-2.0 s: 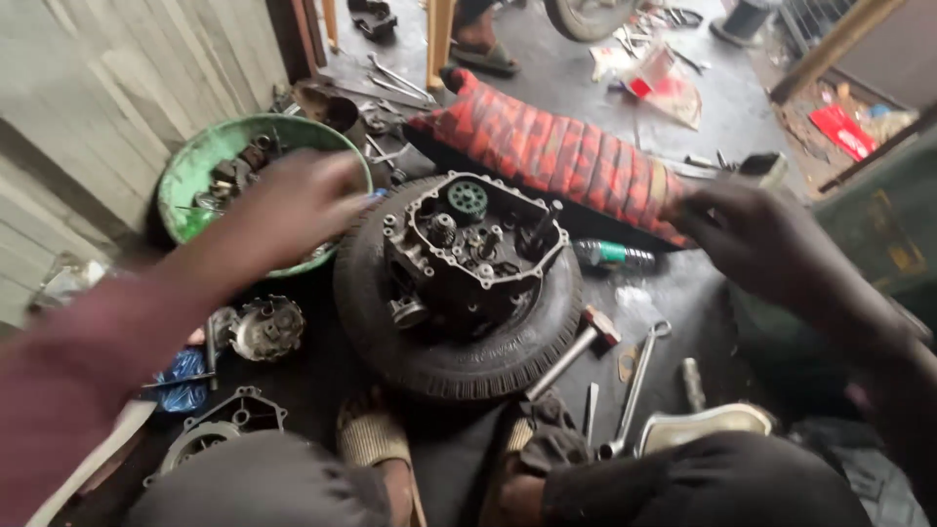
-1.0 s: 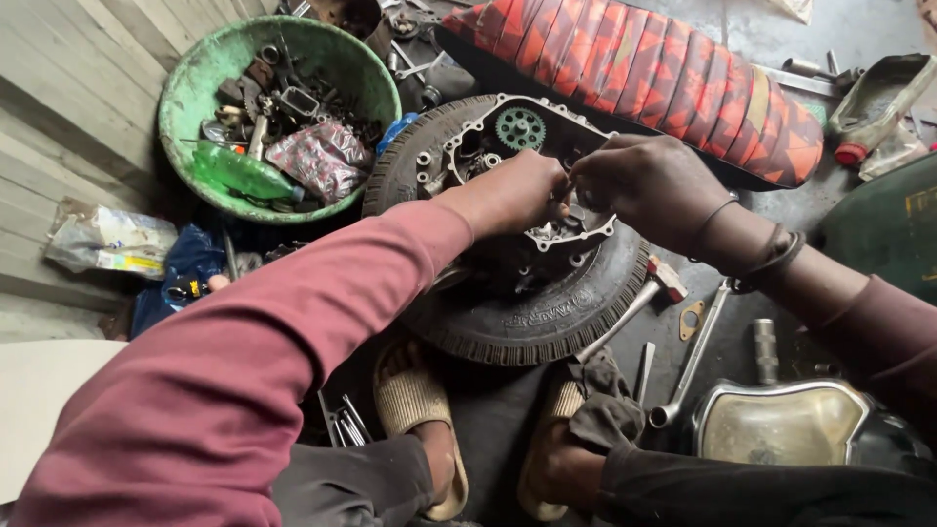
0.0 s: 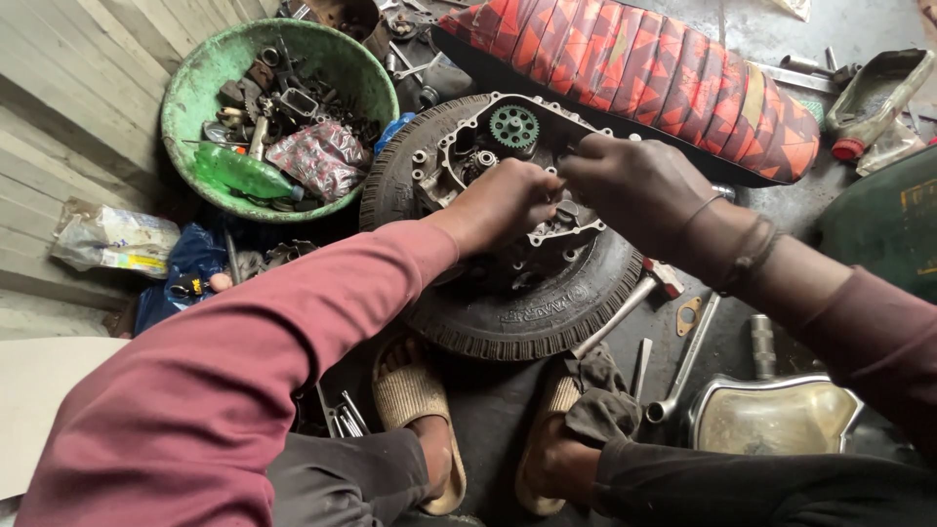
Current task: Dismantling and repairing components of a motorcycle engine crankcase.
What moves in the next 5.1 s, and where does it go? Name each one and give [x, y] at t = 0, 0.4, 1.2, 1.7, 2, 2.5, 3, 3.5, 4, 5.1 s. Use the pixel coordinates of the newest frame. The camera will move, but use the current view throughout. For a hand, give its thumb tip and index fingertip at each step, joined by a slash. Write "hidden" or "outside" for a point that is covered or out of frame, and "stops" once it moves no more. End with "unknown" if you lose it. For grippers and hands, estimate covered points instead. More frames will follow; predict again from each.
L-shaped steel hex key: hidden [555, 197] [555, 182] [555, 191] [559, 189] [566, 185] [562, 195] [578, 167] [569, 189] [555, 185]
left hand: [555, 211]/[559, 199] [555, 208]/[561, 167] [552, 201]/[560, 151] [556, 209]/[549, 174] [559, 209]/[552, 169] [559, 213]/[555, 171] [565, 208]/[558, 160] [564, 209]/[553, 147] [566, 205]/[555, 159] [557, 202]/[560, 158]
right hand: [579, 196]/[577, 183] [576, 205]/[555, 192] [565, 174]/[566, 166] [564, 178]/[553, 179] [535, 176]/[561, 157] [558, 189]/[564, 173] [570, 206]/[562, 187] [571, 179]/[573, 141] [582, 193]/[566, 181] [556, 199]/[558, 181]

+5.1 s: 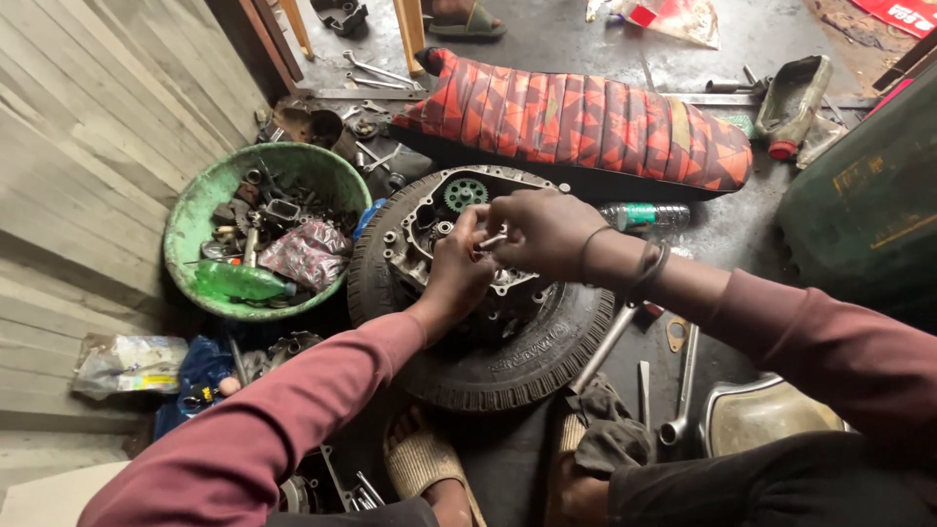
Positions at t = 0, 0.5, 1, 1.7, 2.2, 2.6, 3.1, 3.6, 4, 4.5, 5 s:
right hand: [495, 252]/[497, 236] [497, 223]/[500, 223] [479, 239]/[496, 244] [495, 220]/[503, 189] [492, 230]/[489, 227] [482, 250]/[502, 245] [489, 248]/[478, 225] [502, 250]/[505, 240] [502, 216]/[527, 224] [489, 233]/[491, 221] [497, 255]/[502, 222]

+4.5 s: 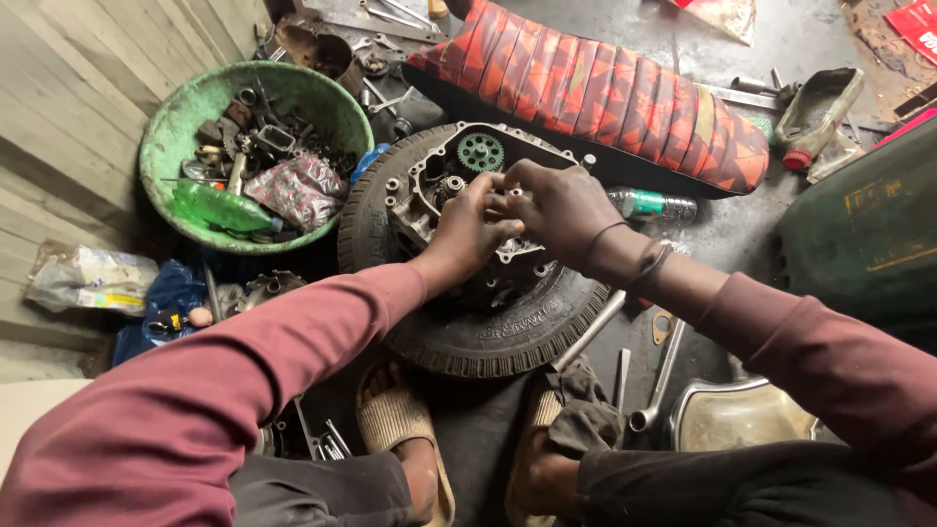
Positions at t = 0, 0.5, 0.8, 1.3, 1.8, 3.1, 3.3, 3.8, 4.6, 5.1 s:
left hand: [519, 228]/[513, 191] [522, 228]/[514, 180] [525, 228]/[518, 185] [528, 229]/[519, 187] [518, 225]/[516, 184] [518, 229]/[513, 172] [524, 232]/[522, 177] [524, 228]/[524, 180] stops
right hand: [508, 196]/[511, 184] [515, 221]/[524, 187] [505, 194]/[537, 204] [511, 217]/[503, 187] [516, 210]/[508, 212] [525, 214]/[513, 207] [515, 222]/[523, 214] [526, 224]/[521, 195] [543, 204]/[506, 186] [559, 216]/[557, 206]

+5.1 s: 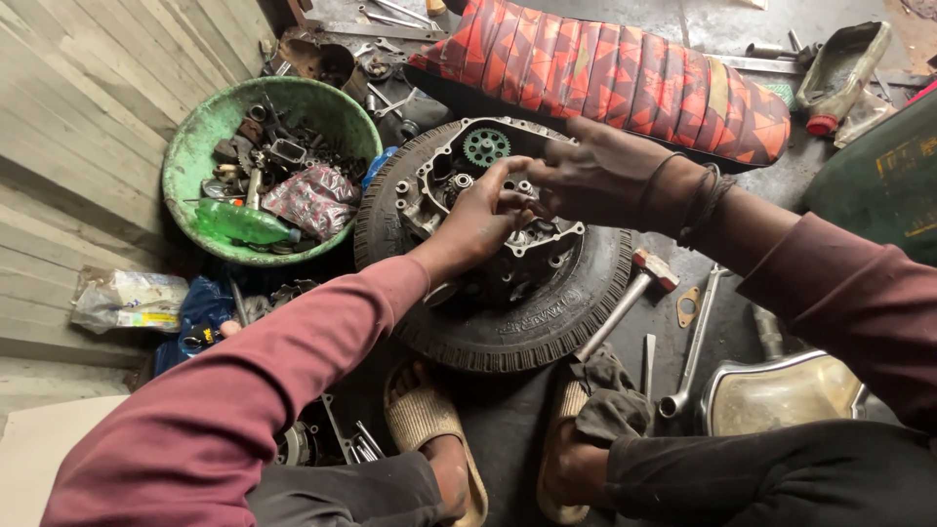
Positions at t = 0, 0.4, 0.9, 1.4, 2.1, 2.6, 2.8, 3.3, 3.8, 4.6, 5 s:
L-shaped steel hex key: [527, 196] hidden hidden hidden hidden hidden hidden hidden [526, 234] stops
left hand: [530, 218]/[534, 161] [528, 218]/[531, 161] [515, 221]/[534, 165] [530, 233]/[521, 159] [532, 215]/[529, 188] [544, 214]/[540, 187] [537, 204]/[536, 179] [528, 169]/[537, 146] [502, 217]/[519, 217] [509, 218]/[522, 216] [511, 222]/[522, 217]
right hand: [566, 199]/[563, 189] [556, 202]/[545, 198] [539, 217]/[555, 199] [548, 211]/[558, 195] [548, 199]/[551, 196] [545, 225]/[541, 216] [545, 223]/[534, 210] [549, 204]/[547, 205] [539, 247]/[549, 246] [560, 249]/[555, 247] [541, 250]/[553, 249]

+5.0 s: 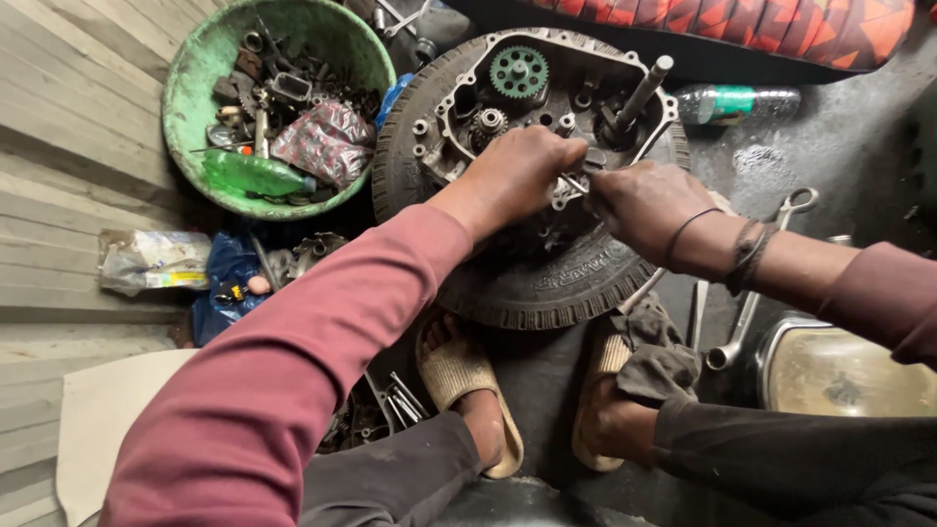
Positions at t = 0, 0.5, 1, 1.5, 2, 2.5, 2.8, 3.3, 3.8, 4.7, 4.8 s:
L-shaped steel hex key: [575, 184] [581, 193] [579, 215] [549, 201] [544, 211] [528, 242] [515, 243] [509, 241] [499, 255] [576, 235] [583, 227]
open engine crankcase with green gear: [542, 138] [542, 138] [542, 138] [542, 138] [542, 138] [540, 131] [529, 133] [516, 121] [510, 131] [503, 157] [503, 157]
left hand: [557, 170]/[571, 165] [560, 169]/[575, 167] [558, 182]/[570, 176] [546, 184]/[576, 156] [549, 194]/[579, 173] [560, 197]/[578, 166] [549, 209]/[574, 173] [547, 191]/[566, 169] [541, 210]/[570, 193] [534, 191]/[564, 185] [537, 194]/[567, 187]
right hand: [593, 205]/[608, 203] [602, 215]/[596, 215] [557, 230]/[573, 247] [514, 227]/[521, 225] [486, 260]/[496, 223] [505, 352]/[496, 322] [457, 335]/[450, 307] [484, 352]/[468, 352] [532, 308]/[527, 288] [578, 270]/[575, 274] [589, 262]/[587, 265]

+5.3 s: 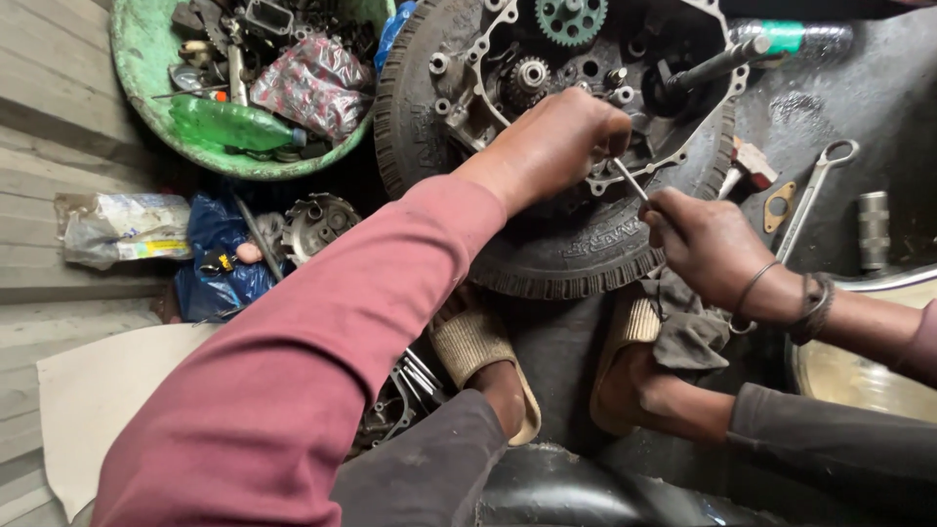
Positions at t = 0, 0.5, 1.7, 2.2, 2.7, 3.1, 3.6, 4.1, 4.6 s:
L-shaped steel hex key: [632, 183] [629, 183] [626, 181] [622, 176] [612, 191] [610, 173] [614, 178] [612, 175] [605, 172]
open engine crankcase with green gear: [589, 91] [589, 91] [589, 91] [589, 91] [589, 91] [579, 45] [594, 21] [585, 18] [569, 24]
left hand: [595, 145]/[619, 146] [592, 141]/[617, 139] [574, 151]/[602, 137] [583, 181]/[587, 149] unknown
right hand: [647, 218]/[654, 216] [647, 219]/[651, 212] [637, 205]/[650, 219] [625, 196]/[630, 230] [588, 223]/[611, 250] [577, 209]/[613, 227] [578, 212]/[612, 230] [579, 199]/[606, 225] [567, 202]/[598, 227]

